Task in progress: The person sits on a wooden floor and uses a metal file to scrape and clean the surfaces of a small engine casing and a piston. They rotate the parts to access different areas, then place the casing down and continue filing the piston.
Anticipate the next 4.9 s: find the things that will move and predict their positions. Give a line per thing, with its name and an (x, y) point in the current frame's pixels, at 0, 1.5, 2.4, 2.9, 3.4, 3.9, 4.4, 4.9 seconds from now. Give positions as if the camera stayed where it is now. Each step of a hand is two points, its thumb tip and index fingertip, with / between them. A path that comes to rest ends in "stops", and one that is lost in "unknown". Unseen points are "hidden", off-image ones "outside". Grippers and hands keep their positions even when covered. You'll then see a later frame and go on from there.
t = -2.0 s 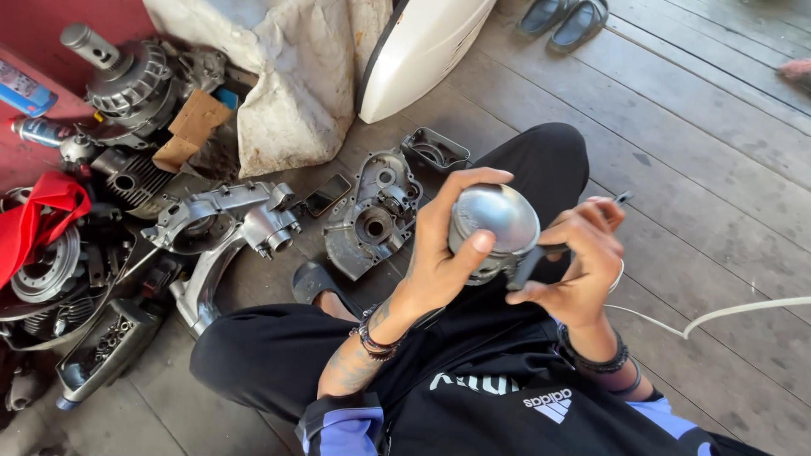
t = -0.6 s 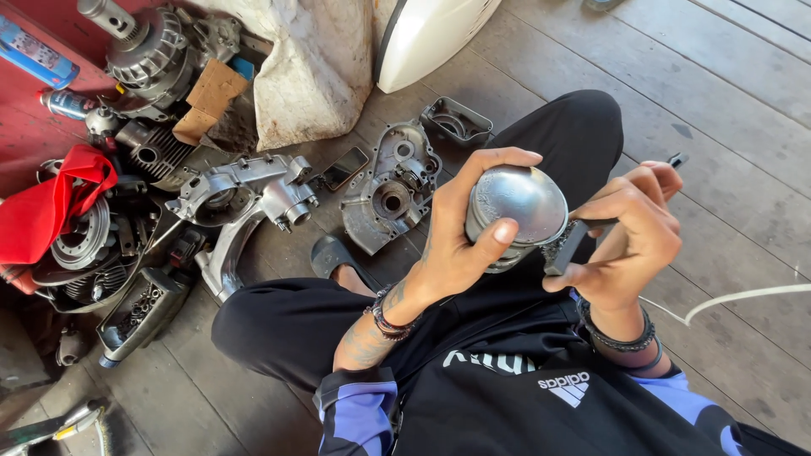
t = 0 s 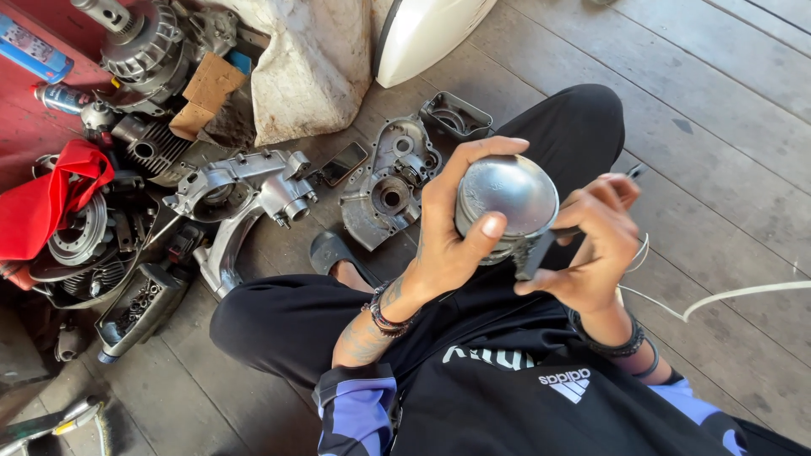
black-handled wire brush: (573, 224) (584, 220) (606, 220) (611, 210) (590, 219) (584, 221) (584, 223) (578, 222)
left hand: (499, 217)/(519, 147) (508, 211)/(525, 143) (467, 160)/(529, 107) (518, 255)/(521, 163) (515, 252)/(521, 161) (516, 236)/(515, 151) (519, 230)/(520, 148) (514, 210)/(511, 143)
right hand: (520, 297)/(549, 237) (519, 290)/(553, 229) (584, 272)/(578, 229) (544, 294)/(572, 226) (533, 296)/(555, 234) (525, 294)/(552, 236) (529, 290)/(553, 238) (522, 287)/(548, 235)

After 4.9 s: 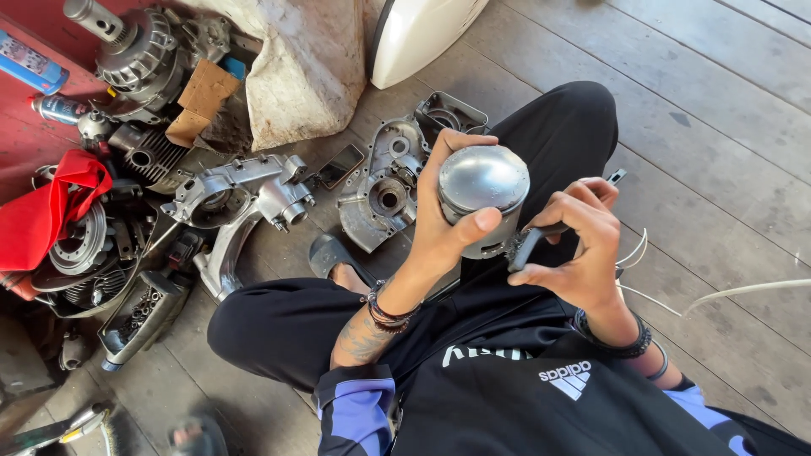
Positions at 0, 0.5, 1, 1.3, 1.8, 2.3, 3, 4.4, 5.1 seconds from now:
silver metal piston: (484, 199) (482, 198) (468, 185) (475, 192) (475, 193) (480, 200) (492, 203) (508, 214) (523, 204)
black-handled wire brush: (565, 222) (567, 217) (570, 212) (571, 217) (576, 212) (586, 209) (591, 218) (607, 222) (633, 202)
left hand: (495, 213)/(494, 145) (491, 213)/(491, 144) (501, 219)/(455, 141) (519, 224)/(460, 150) (523, 222)/(476, 142) (529, 235)/(486, 153) (539, 258)/(498, 154) (534, 266)/(519, 165) (535, 246)/(513, 146)
right hand: (510, 287)/(537, 235) (515, 282)/(540, 230) (503, 274)/(536, 223) (499, 284)/(540, 232) (494, 275)/(541, 225) (512, 274)/(550, 221) (513, 293)/(552, 229) (528, 293)/(566, 230) (542, 263)/(594, 205)

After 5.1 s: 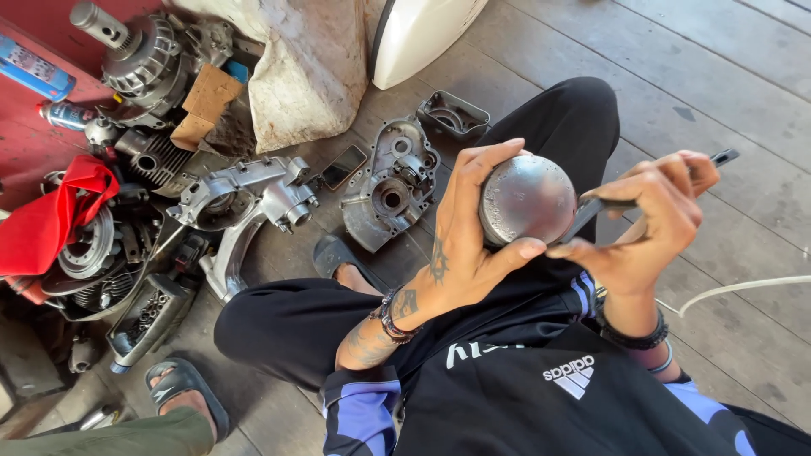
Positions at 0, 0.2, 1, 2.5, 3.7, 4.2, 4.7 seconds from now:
silver metal piston: (526, 203) (523, 195) (516, 207) (528, 205) (512, 206) (512, 211) (507, 205)
black-handled wire brush: (637, 199) (626, 208) (616, 221) (626, 212) (602, 228) (606, 220) (597, 218)
left hand: (539, 245)/(515, 145) (542, 238)/(509, 142) (546, 255)/(516, 164) (559, 276)/(527, 146) (528, 277)/(509, 152) (522, 280)/(516, 159) (520, 277)/(509, 154)
right hand: (546, 262)/(598, 203) (534, 279)/(580, 210) (526, 299)/(572, 228) (556, 284)/(579, 226) (516, 306)/(553, 242) (534, 302)/(565, 235) (518, 297)/(557, 237)

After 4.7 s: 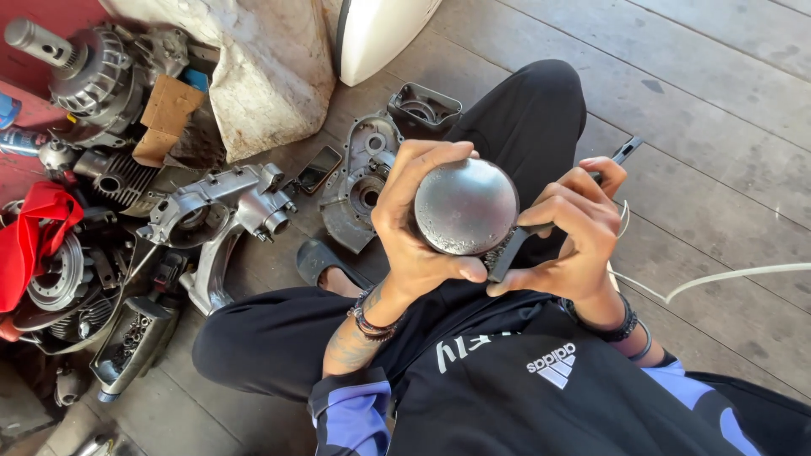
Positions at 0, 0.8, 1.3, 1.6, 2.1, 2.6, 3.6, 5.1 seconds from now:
silver metal piston: (465, 206) (456, 199) (468, 206) (448, 201) (448, 202) (463, 207) (448, 179) (429, 173)
black-handled wire brush: (563, 208) (552, 212) (567, 197) (554, 225) (501, 267) (511, 265) (501, 247) (489, 237)
left hand: (482, 281)/(464, 152) (471, 268)/(456, 144) (479, 274)/(469, 153) (436, 262)/(443, 127) (406, 242)/(441, 116) (417, 226)/(467, 138) (405, 141)/(451, 125) (362, 136)/(417, 117)
right hand: (491, 296)/(526, 229) (487, 305)/(514, 234) (523, 271)/(535, 215) (576, 223)/(529, 200) (503, 245)/(467, 231) (478, 255)/(485, 264) (482, 247)/(476, 226) (466, 233)/(457, 220)

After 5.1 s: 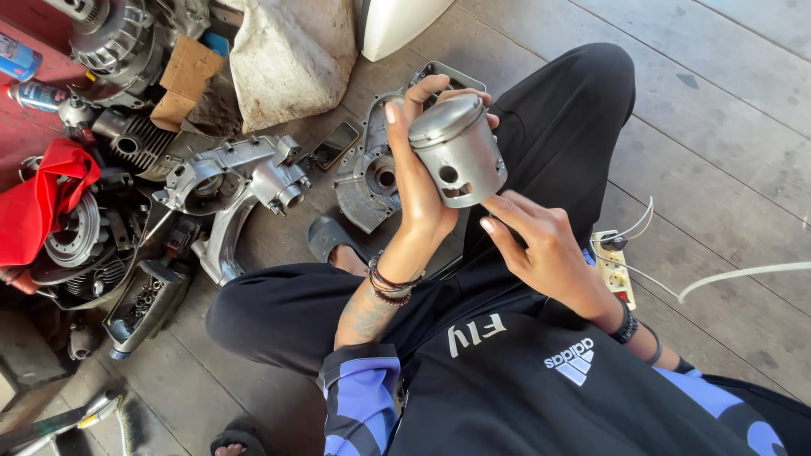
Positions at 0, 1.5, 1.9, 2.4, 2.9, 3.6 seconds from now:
silver metal piston: (457, 149) (456, 120) (456, 141) (461, 117) (451, 135) (485, 161)
black-handled wire brush: (511, 222) (521, 198) (523, 214) (549, 175) (591, 173) (566, 194)
left hand: (392, 106)/(449, 90) (459, 131)/(431, 61) (454, 133)/(446, 75) (436, 118)/(433, 65) (388, 105)/(447, 83) (480, 163)/(468, 116)
right hand: (488, 216)/(479, 202) (512, 202)/(511, 180) (516, 217)/(502, 192) (544, 185)/(559, 174) (587, 190)/(597, 178) (545, 190)/(553, 180)

